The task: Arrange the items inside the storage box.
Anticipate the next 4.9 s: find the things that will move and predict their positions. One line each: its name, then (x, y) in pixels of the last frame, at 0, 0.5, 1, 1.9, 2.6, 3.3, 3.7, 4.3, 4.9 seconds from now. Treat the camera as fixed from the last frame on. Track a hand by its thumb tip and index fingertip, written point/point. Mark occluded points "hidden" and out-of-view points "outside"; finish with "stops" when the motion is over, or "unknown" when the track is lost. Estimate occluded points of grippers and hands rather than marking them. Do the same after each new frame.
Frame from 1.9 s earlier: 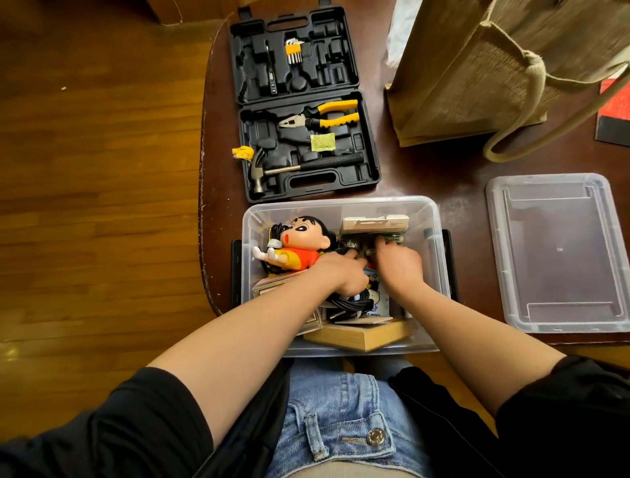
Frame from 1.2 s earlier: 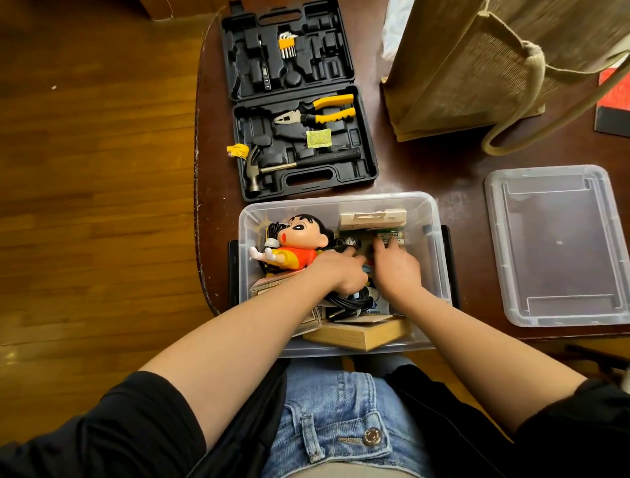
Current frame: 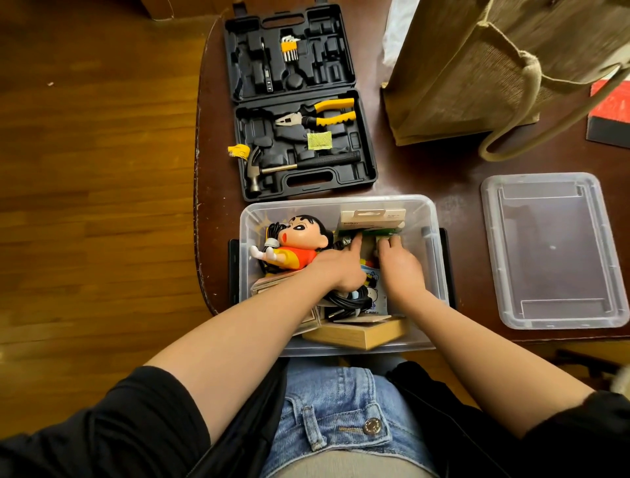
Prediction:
left hand: (357, 272)/(360, 227) (358, 272)/(360, 228) (359, 271)/(363, 232) (353, 271)/(365, 248) (354, 269)/(365, 253) (353, 271)/(357, 255) (364, 258)/(359, 261) (367, 272)/(352, 279) (381, 238)/(352, 263)
right hand: (390, 264)/(383, 249) (389, 274)/(385, 271) (398, 298)/(393, 295) (398, 285)/(392, 283) (399, 253)/(391, 255) (392, 269)/(388, 265) (391, 292)/(388, 299) (382, 293)/(374, 292) (367, 289)/(372, 296)

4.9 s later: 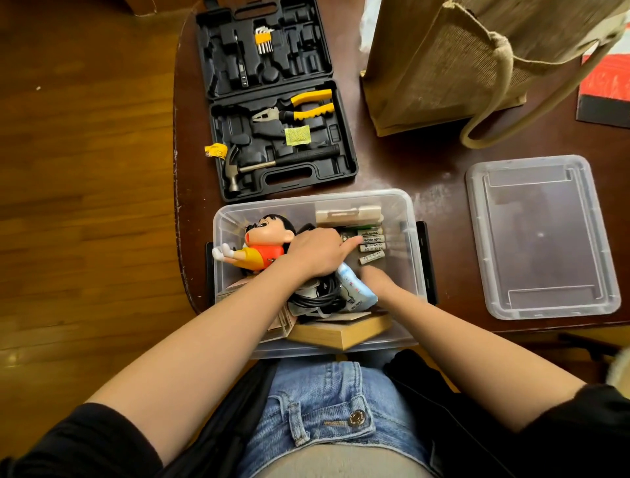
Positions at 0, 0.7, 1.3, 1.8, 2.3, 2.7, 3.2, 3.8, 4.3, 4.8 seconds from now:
clear box with pink rose: (273, 320) (273, 320) (273, 320) (273, 320) (273, 320) (273, 320) (273, 320) (265, 322) (269, 316) (249, 301)
coiled black cable: (317, 295) (317, 295) (317, 295) (317, 295) (317, 295) (312, 292) (315, 292) (334, 282) (332, 274) (301, 280)
light blue tissue pack: (356, 287) (344, 284) (346, 292) (345, 288) (363, 300) (372, 300) stops
yellow utility knife: hidden hidden (327, 250) (307, 248) stops
left hand: (359, 234)/(330, 261) (333, 261)/(328, 238) (300, 252)/(326, 254) (298, 251)/(315, 263) (281, 227)/(292, 230) (277, 248)/(282, 240) (261, 257)/(261, 239) (286, 297)/(273, 277) (290, 332)/(277, 263) (271, 312)/(251, 240)
right hand: (350, 285)/(355, 292) (341, 273)/(342, 280) (325, 265)/(331, 281) (324, 259)/(329, 277) (342, 268)/(326, 258) (318, 277)/(334, 265) (319, 285)/(325, 279) (339, 259)/(330, 259) (334, 252)/(335, 236) (307, 284)/(299, 288)

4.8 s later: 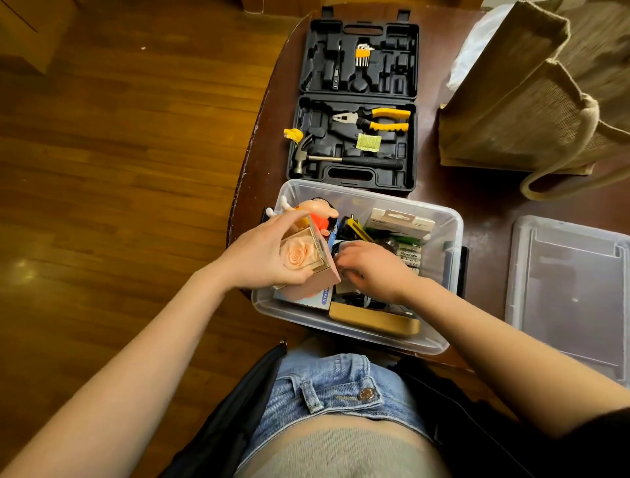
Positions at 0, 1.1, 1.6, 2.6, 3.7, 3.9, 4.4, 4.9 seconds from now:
clear box with pink rose: (303, 256) (298, 289) stops
coiled black cable: (346, 258) hidden (366, 270) stops
white AA battery: hidden hidden hidden hidden (367, 246) (413, 247) hidden hidden
left hand: (313, 276)/(314, 211) (319, 249)/(323, 242) (346, 242)/(354, 242) (326, 266)/(321, 264) (319, 245)/(319, 249) (324, 246)/(323, 250) (326, 247)/(324, 251) (313, 245)/(322, 251)
right hand: (344, 269)/(335, 271) (331, 265)/(336, 265) (415, 263)/(420, 267) (334, 266)/(336, 273) (361, 243)/(384, 253) (418, 255)/(424, 258) (413, 270)/(408, 274) (369, 256)/(371, 263)

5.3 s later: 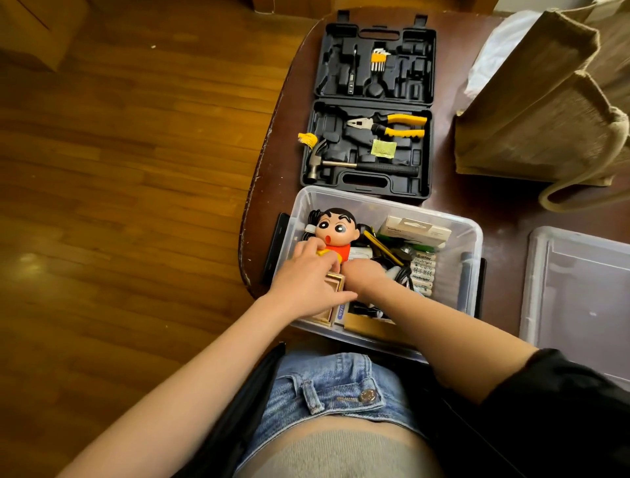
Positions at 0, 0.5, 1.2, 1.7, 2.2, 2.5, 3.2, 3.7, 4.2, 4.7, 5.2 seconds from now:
clear box with pink rose: (325, 298) (325, 283) (320, 276) (323, 277) (329, 292) (329, 293) (328, 292) (329, 292) (330, 294) stops
left hand: (356, 294)/(337, 275) (344, 277)/(338, 259) (334, 265)/(335, 246) (338, 268)/(336, 249) (347, 284)/(340, 267) (347, 284)/(340, 267) (348, 280)/(339, 267) (346, 285)/(341, 267) (347, 284)/(344, 270) (350, 284)/(344, 270) (360, 293)/(346, 267)
right hand: (346, 283)/(347, 283) (350, 280)/(350, 283) (343, 271)/(342, 271) (348, 282)/(350, 274) (436, 279)/(437, 283) (429, 283)/(423, 287) (423, 278)/(416, 281) (418, 282)/(416, 287) (415, 284)/(415, 289) stops

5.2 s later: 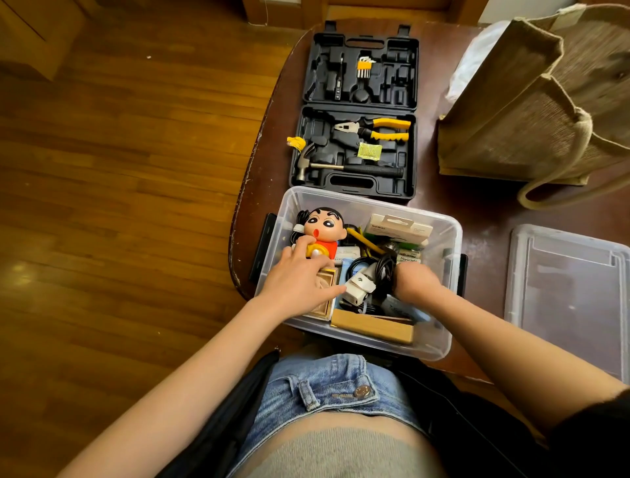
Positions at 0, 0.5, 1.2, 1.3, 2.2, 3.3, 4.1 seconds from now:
clear box with pink rose: (318, 293) (316, 292) (363, 273) (376, 259) (386, 251) (372, 261) (373, 263)
light blue tissue pack: (404, 310) (404, 310) (404, 310) (404, 310) (404, 310) (400, 302) (385, 224)
blue and white card box: (316, 296) (316, 296) (316, 296) (316, 296) (325, 222) (349, 201) (349, 196)
left hand: (346, 288)/(333, 264) (322, 293)/(329, 247) (314, 267)/(312, 238) (309, 277)/(303, 255) (322, 244)/(325, 197) (369, 280)/(377, 211) (370, 282)/(364, 190)
right hand: (401, 283)/(399, 289) (335, 286)/(346, 276) (368, 265)/(369, 274) (386, 255)/(381, 266) (399, 245)/(388, 261) (413, 287)/(408, 283) (394, 220)/(396, 220)

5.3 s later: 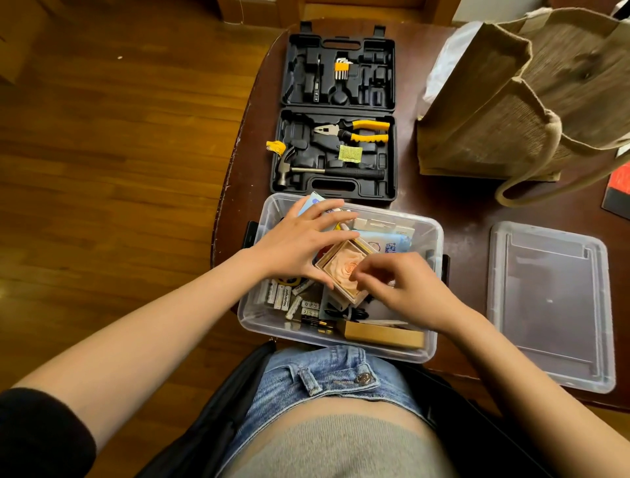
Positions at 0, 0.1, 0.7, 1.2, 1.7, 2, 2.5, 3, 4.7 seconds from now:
clear box with pink rose: (348, 268) (349, 267) (356, 267) (355, 265) (356, 266) (356, 266) (361, 265) (359, 270) (355, 270)
blue and white card box: (313, 206) (314, 205) (313, 205) (312, 204) (312, 205) (312, 206) (315, 207) (327, 208) (320, 207)
left hand: (337, 283)/(360, 228) (338, 282)/(359, 228) (335, 277)/(358, 230) (334, 276)/(356, 228) (336, 275)/(357, 228) (337, 276)/(357, 228) (343, 277)/(361, 229) (349, 283)/(372, 230) (335, 283)/(365, 231)
right hand: (356, 274)/(351, 282) (356, 278)/(348, 287) (292, 293)/(293, 284) (293, 297)/(296, 294) (271, 296)/(275, 281) (277, 311)/(275, 303) (380, 320)/(390, 320) (388, 297)/(385, 293) (282, 289)/(283, 285)

